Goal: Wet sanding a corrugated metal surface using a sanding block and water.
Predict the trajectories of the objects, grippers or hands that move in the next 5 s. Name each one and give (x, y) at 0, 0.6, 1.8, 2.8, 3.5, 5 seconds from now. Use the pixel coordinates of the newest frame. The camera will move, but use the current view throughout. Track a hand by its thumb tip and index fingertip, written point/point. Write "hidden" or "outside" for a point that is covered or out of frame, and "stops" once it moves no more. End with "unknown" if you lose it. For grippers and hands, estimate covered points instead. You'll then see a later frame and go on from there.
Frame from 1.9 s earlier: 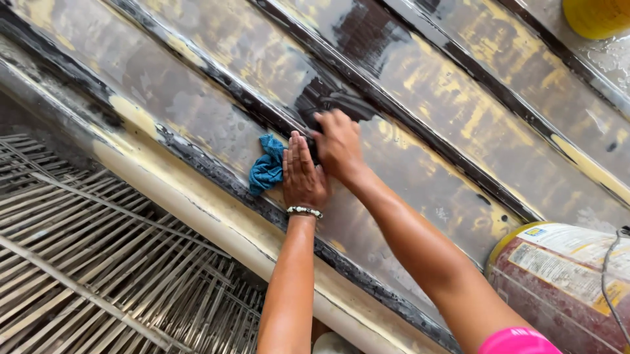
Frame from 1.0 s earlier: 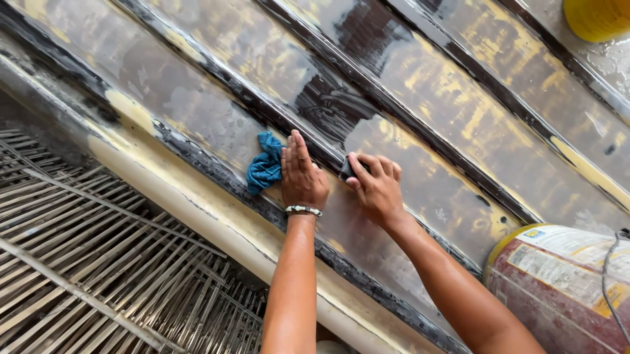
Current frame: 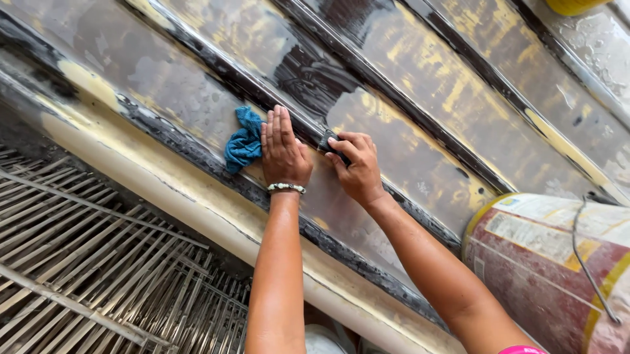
blue cloth rag: (243, 141) (243, 141) (273, 141) outside outside hidden
small dark sanding block: (332, 145) (376, 180) (412, 201) outside outside hidden
left hand: (298, 140)/(280, 108) (297, 137)/(283, 105) (287, 150)/(254, 114) outside outside outside
right hand: (331, 156)/(334, 143) (369, 192)/(374, 181) (406, 211)/(415, 199) outside outside outside

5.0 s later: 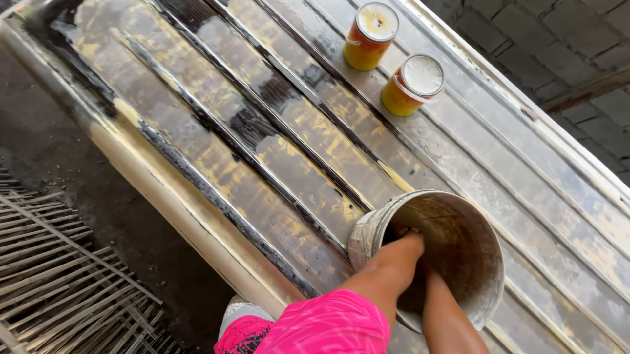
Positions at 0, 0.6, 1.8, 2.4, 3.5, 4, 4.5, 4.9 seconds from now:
blue cloth rag: hidden (374, 153) (234, 52) (259, 85) (332, 177) (273, 113) (320, 226) (320, 226)
small dark sanding block: hidden hidden (266, 54) (266, 79) (331, 206) (344, 205) (344, 195) (287, 157)
left hand: (487, 217)/(486, 212) (371, 128)/(384, 123) (240, 49)/(242, 41) (268, 87)/(269, 71) (325, 188)/(323, 173) (286, 131)/(278, 113) (313, 196)/(313, 178) (272, 150)/(272, 135)
right hand: (451, 211)/(443, 202) (398, 138)/(395, 143) (276, 38)/(281, 40) (267, 79)/(274, 83) (326, 208)/(332, 210) (341, 206)/(347, 207) (340, 195)/(345, 196) (285, 163)/(287, 150)

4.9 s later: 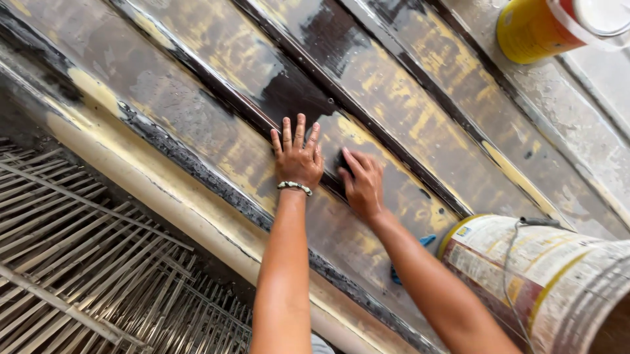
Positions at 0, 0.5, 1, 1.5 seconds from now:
left hand: (319, 148)/(316, 123) (311, 148)/(301, 119) stops
right hand: (341, 171)/(344, 151) (321, 128)/(317, 109) (326, 143)/(322, 125) (331, 131)/(328, 113)

